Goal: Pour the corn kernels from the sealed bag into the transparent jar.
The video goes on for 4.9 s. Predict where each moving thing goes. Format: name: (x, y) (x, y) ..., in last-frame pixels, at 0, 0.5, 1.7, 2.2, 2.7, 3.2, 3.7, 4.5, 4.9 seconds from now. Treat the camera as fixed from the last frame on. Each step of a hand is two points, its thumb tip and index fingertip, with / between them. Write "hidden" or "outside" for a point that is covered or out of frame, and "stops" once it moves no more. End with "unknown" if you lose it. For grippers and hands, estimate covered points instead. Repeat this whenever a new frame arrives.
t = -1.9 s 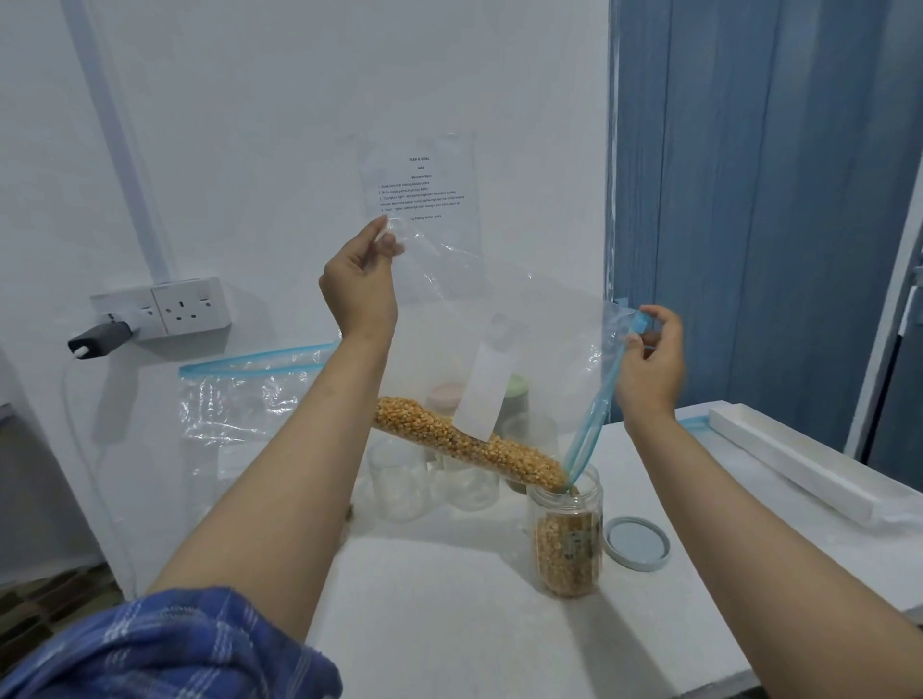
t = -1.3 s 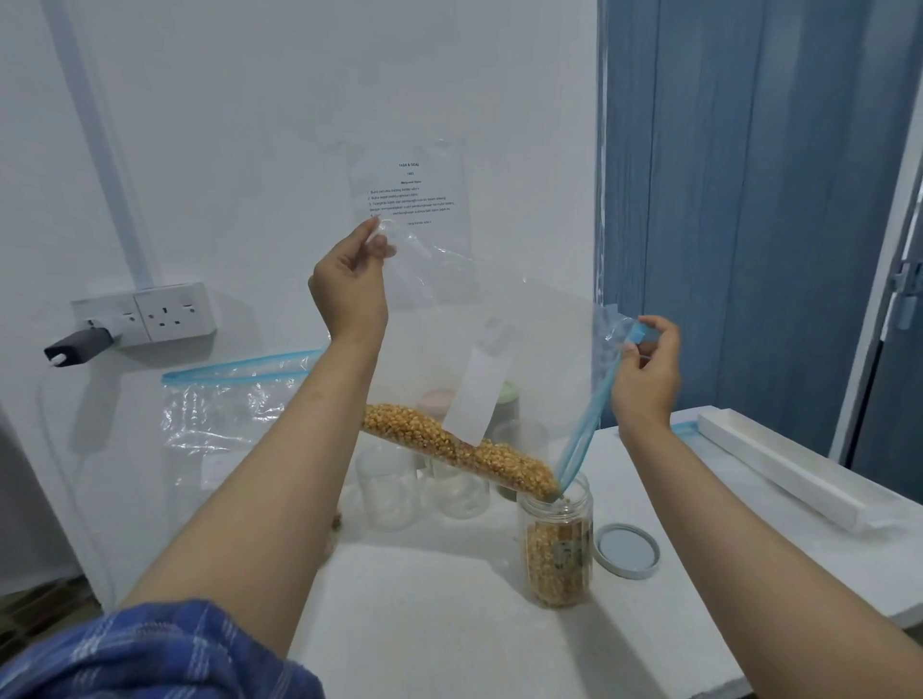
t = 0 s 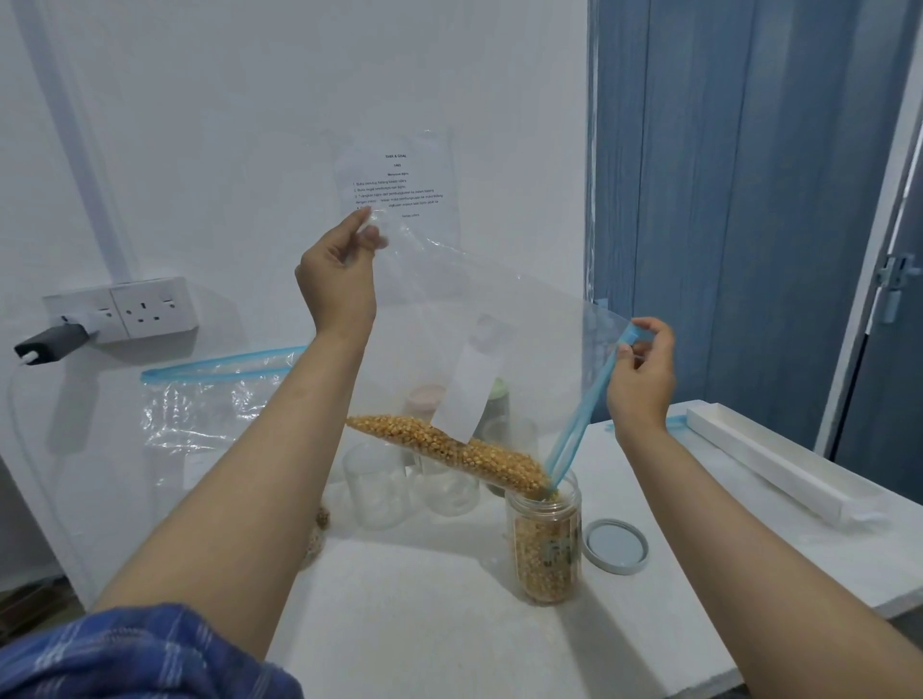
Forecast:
clear zip bag for corn kernels: (476, 375) (476, 375) (478, 378) (485, 372) (487, 370) (486, 370) (483, 362) stops
left hand: (369, 229)/(366, 213) (368, 234)/(363, 217) (386, 247)/(385, 229) (402, 239)/(397, 221) (409, 226)/(407, 210) (406, 228)/(403, 210) (408, 219)/(407, 205) stops
right hand: (629, 344)/(633, 323) (623, 345)/(627, 324) (620, 355)/(623, 335) (625, 361)/(630, 342) (629, 360)/(635, 342) (629, 359)/(635, 340) (627, 349)/(631, 331) (631, 345)/(637, 327) (634, 345)/(640, 327)

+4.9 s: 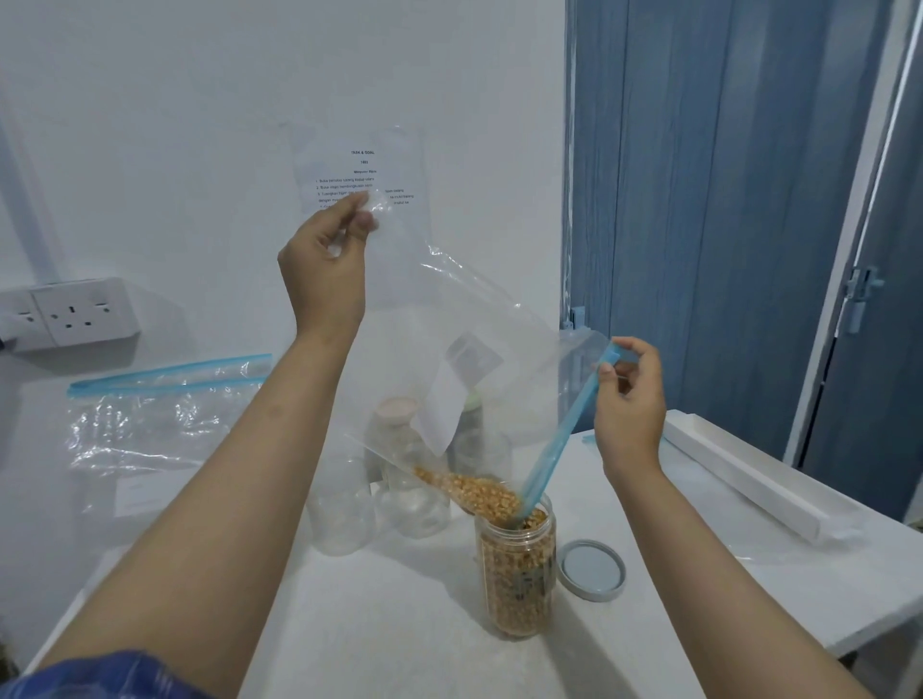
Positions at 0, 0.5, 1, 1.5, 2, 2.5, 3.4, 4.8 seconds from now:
clear zip bag for corn kernels: (453, 375) (453, 381) (446, 383) (441, 380) (476, 374) (499, 351) (536, 355) (552, 336)
left hand: (367, 213)/(364, 198) (379, 227)/(376, 207) (385, 234)/(384, 219) (389, 268)/(361, 235) (423, 400)/(371, 385) (423, 374)/(412, 366) (442, 356)/(431, 350) (444, 329)/(440, 322)
right hand: (612, 359)/(618, 341) (589, 370)/(598, 350) (537, 307)/(507, 304) (501, 295)/(489, 306) (566, 313)/(550, 321) (589, 309)/(576, 315) (626, 375)/(620, 392) (657, 347)/(643, 371)

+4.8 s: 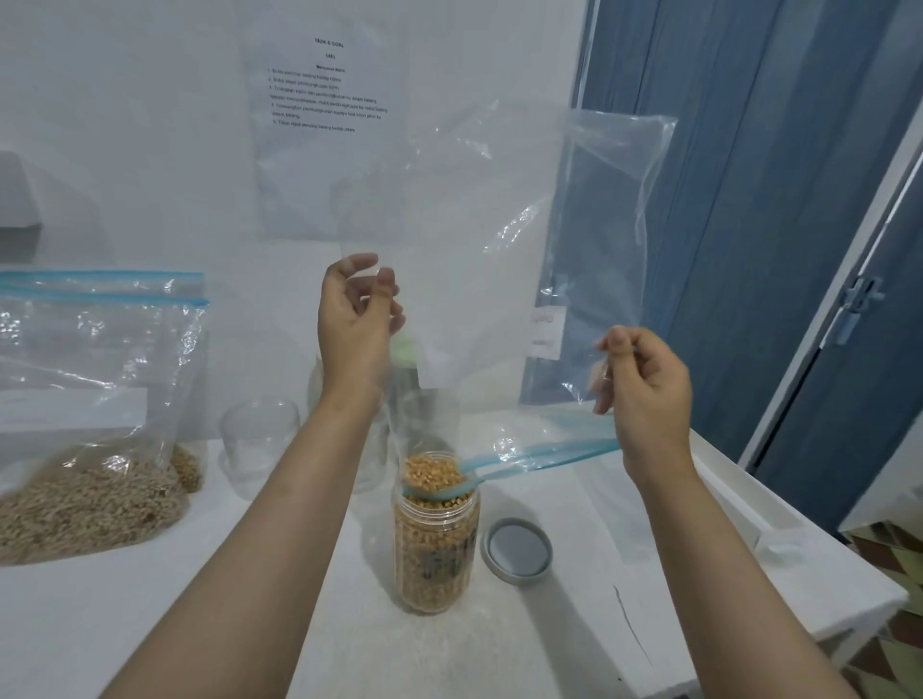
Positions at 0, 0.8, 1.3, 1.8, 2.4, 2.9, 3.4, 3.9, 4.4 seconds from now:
clear zip bag for corn kernels: (505, 295) (531, 321) (538, 312) (539, 312) (537, 314) (518, 363) (522, 384) (502, 389) (528, 334)
left hand: (380, 269)/(375, 259) (420, 367)/(430, 370) (421, 368)/(424, 360) (429, 366)/(420, 345) (430, 369)/(414, 340) (419, 401)/(395, 352) (419, 400)/(421, 370) (426, 373)/(424, 332) (413, 289)/(424, 323)
right hand: (624, 327)/(603, 352) (620, 363)/(607, 362) (637, 359)/(621, 359) (638, 360)/(622, 359) (631, 360)/(614, 357) (612, 382)/(613, 361) (613, 378)/(606, 358) (580, 382)/(569, 375) (636, 336)/(625, 339)

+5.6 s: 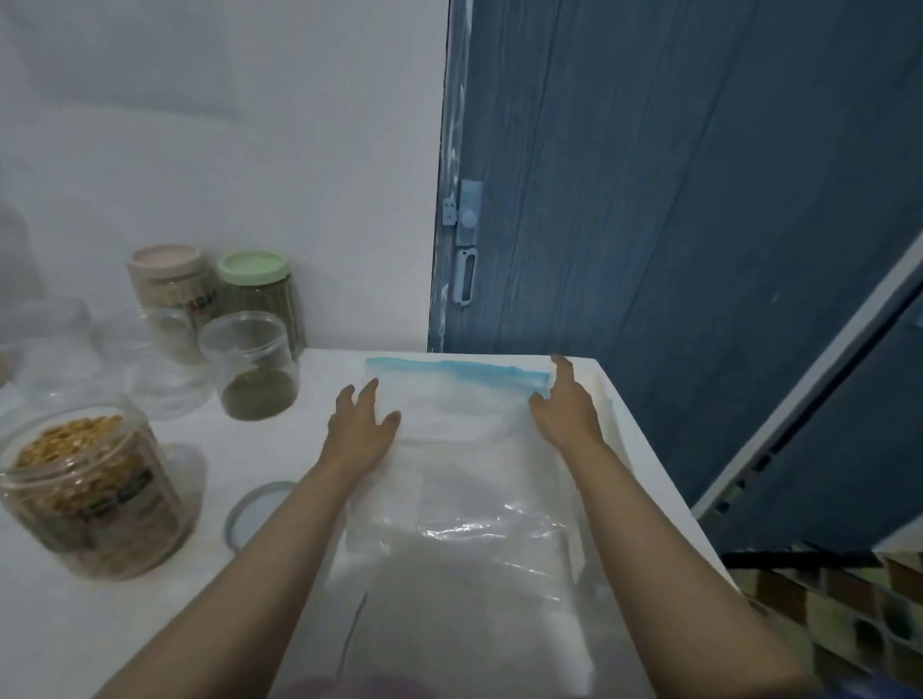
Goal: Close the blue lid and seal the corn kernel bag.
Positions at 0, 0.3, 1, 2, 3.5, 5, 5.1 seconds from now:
clear zip bag for corn kernels: (459, 468) (459, 468) (465, 478) (465, 462) (491, 466) (469, 461) (469, 461)
long white cardboard tray: (606, 432) (606, 432) (605, 468) (564, 442) (577, 434) (572, 449) (572, 449)
left hand: (396, 412)/(373, 383) (432, 467)/(419, 441) (456, 531)/(442, 486) (456, 451)/(464, 414) (443, 487)/(418, 448) (422, 473)/(404, 431) (375, 466)/(371, 419)
right hand: (540, 396)/(552, 359) (507, 470)/(509, 448) (593, 486)/(620, 449) (626, 482)/(608, 426) (632, 500)/(625, 443) (533, 463)/(533, 416) (481, 451)/(477, 400)

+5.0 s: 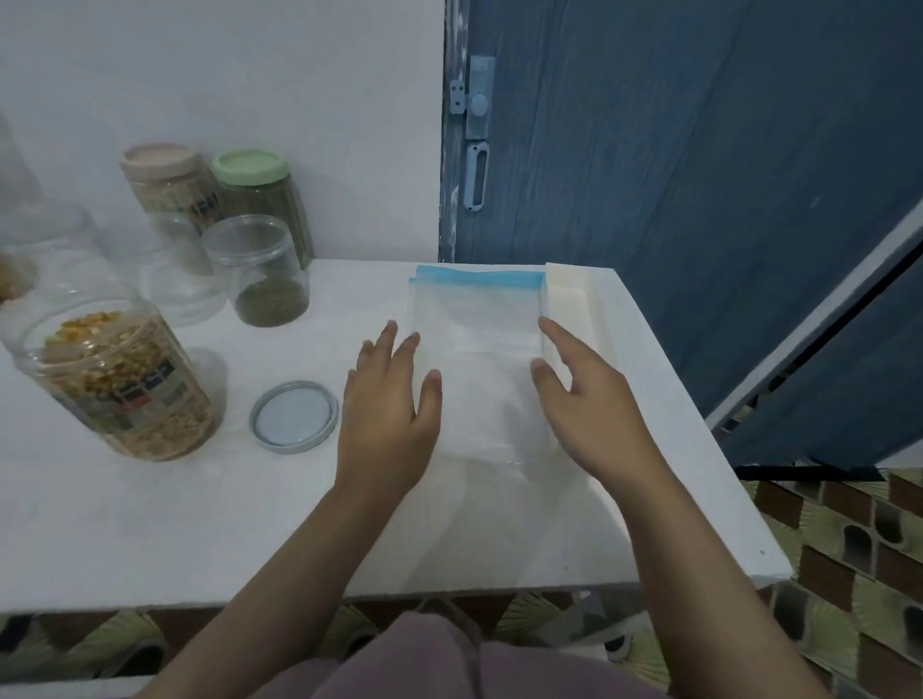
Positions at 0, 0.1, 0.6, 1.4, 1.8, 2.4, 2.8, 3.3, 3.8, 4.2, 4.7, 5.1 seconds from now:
labelled corn kernel jar: (123, 379) (123, 379) (123, 379) (98, 384) (127, 395) (118, 397) (94, 395) (92, 396) (120, 397) (112, 396) (105, 398) (56, 344)
pale blue lid: (294, 415) (294, 415) (286, 416) (78, 266) (118, 316) (110, 322) (133, 323) (111, 322) (94, 321) (81, 319) (92, 320) (28, 267)
left hand: (430, 365)/(412, 327) (382, 353)/(378, 311) (69, 347)/(38, 287) outside/(25, 236) (37, 296)/(63, 272) outside/(62, 271) outside/(66, 274) outside/(80, 281) (53, 391)/(82, 299) (39, 385)/(83, 296) (37, 306)/(40, 273) outside
right hand: (541, 353)/(542, 309) (488, 338)/(485, 290) (237, 408)/(272, 359) outside/(93, 214) (95, 324)/(100, 268) (101, 307)/(122, 279) (149, 290)/(139, 283) (112, 283)/(122, 277) (56, 349)/(98, 283) (39, 349)/(74, 275) (56, 310)/(112, 276) (14, 266)/(29, 216)

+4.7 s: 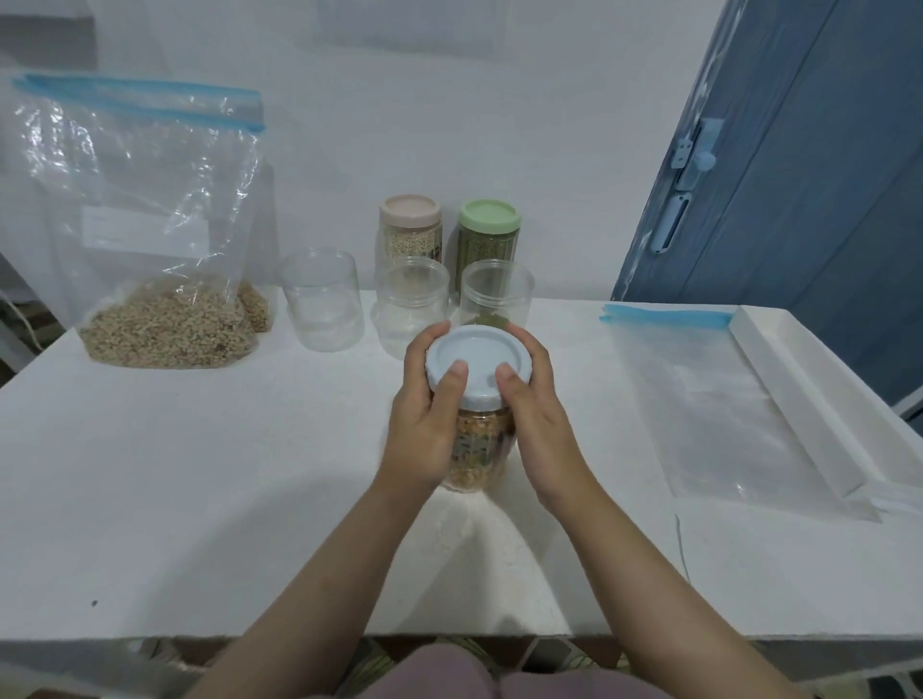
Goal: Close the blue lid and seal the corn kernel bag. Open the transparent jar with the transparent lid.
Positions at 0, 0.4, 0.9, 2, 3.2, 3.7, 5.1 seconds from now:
labelled corn kernel jar: (476, 435) (434, 383) (296, 143) (331, 240) (324, 241) stops
pale blue lid: (479, 365) (429, 315) (290, 67) (323, 200) stops
empty clear jar with transparent lid: (414, 303) (414, 303) (414, 303) (414, 303) (381, 354) (406, 409) (415, 418)
left hand: (465, 354)/(455, 324) (397, 312)/(402, 278) (268, 70)/(280, 48) (301, 190)/(307, 184) (373, 340)/(385, 319) (376, 378)/(392, 355) (428, 441)/(414, 374)
right hand: (494, 359)/(499, 326) (456, 320)/(448, 274) (332, 77)/(327, 54) (347, 189)/(353, 182) (418, 338)/(425, 313) (435, 394)/(447, 361) (420, 421)/(463, 347)

